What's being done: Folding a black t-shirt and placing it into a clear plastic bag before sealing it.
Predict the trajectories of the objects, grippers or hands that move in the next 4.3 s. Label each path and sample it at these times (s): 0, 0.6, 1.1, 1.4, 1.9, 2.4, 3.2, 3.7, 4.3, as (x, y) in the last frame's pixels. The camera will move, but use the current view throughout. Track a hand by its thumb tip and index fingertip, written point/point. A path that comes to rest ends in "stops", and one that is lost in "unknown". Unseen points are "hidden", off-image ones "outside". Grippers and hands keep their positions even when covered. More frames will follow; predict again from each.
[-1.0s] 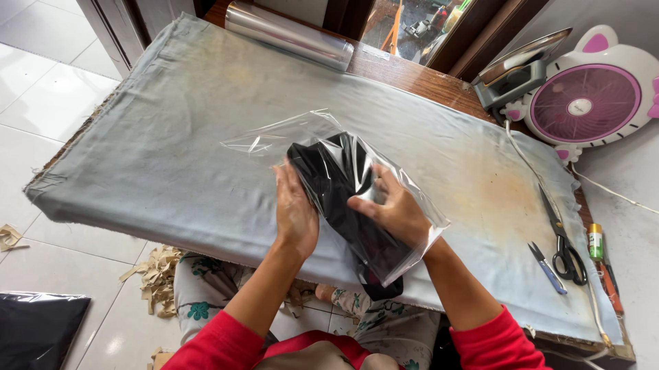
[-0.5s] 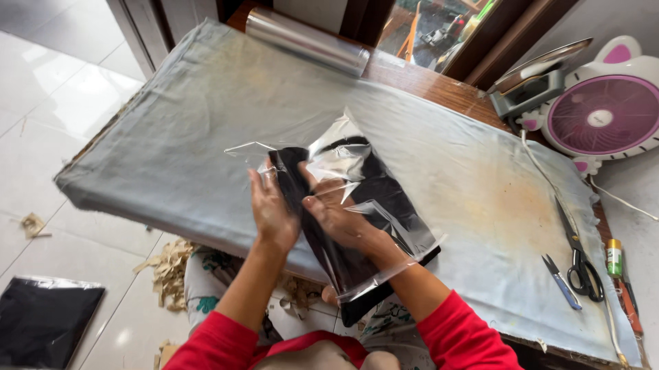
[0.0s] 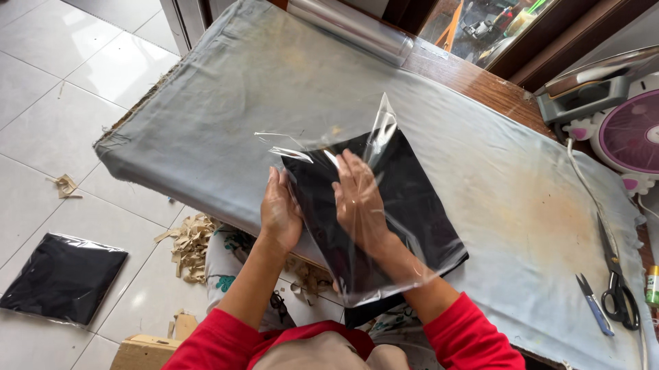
folded black t-shirt: (369, 221) (358, 217) (343, 195) (342, 203) (345, 199) (392, 154) (328, 174) (310, 160) (328, 121)
clear plastic bag: (360, 200) (355, 196) (343, 181) (342, 185) (342, 183) (389, 139) (330, 182) (311, 168) (327, 128)
left hand: (274, 170)/(298, 161) (298, 167)/(296, 171) (283, 122)/(268, 103) (340, 191)/(333, 162) (278, 229)/(278, 231) (277, 124)/(275, 135) (423, 44)/(397, 52) (256, 228)/(238, 212) (274, 169)/(259, 153)
right hand: (333, 189)/(334, 162) (358, 184)/(364, 158) (351, 281)/(362, 288) (376, 193)/(388, 166) (435, 223)/(429, 227) (487, 136)/(495, 156) (416, 283)/(410, 304) (386, 203)/(386, 208) (402, 193)/(399, 198)

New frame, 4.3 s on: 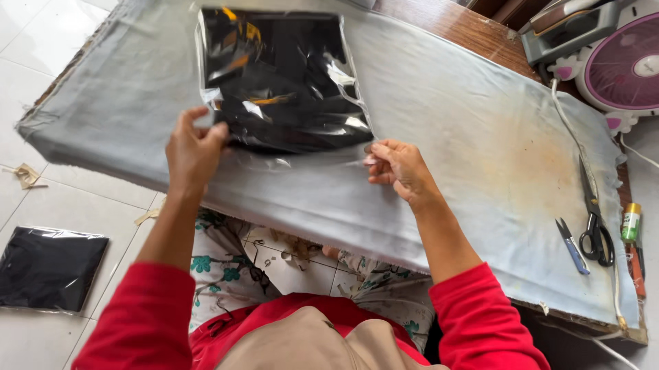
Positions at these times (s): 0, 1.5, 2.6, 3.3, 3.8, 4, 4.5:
folded black t-shirt: (283, 80) (290, 114) stops
clear plastic bag: (283, 88) (281, 120) (288, 124) (291, 122) (291, 120) stops
left hand: (229, 140)/(210, 124) (229, 240)/(240, 222) (187, 219)/(202, 220) (219, 211)/(228, 204) (212, 213)/(212, 209) (209, 202)/(206, 202) (209, 176)/(203, 187)
right hand: (374, 155)/(371, 159) (233, 232)/(237, 226) unknown

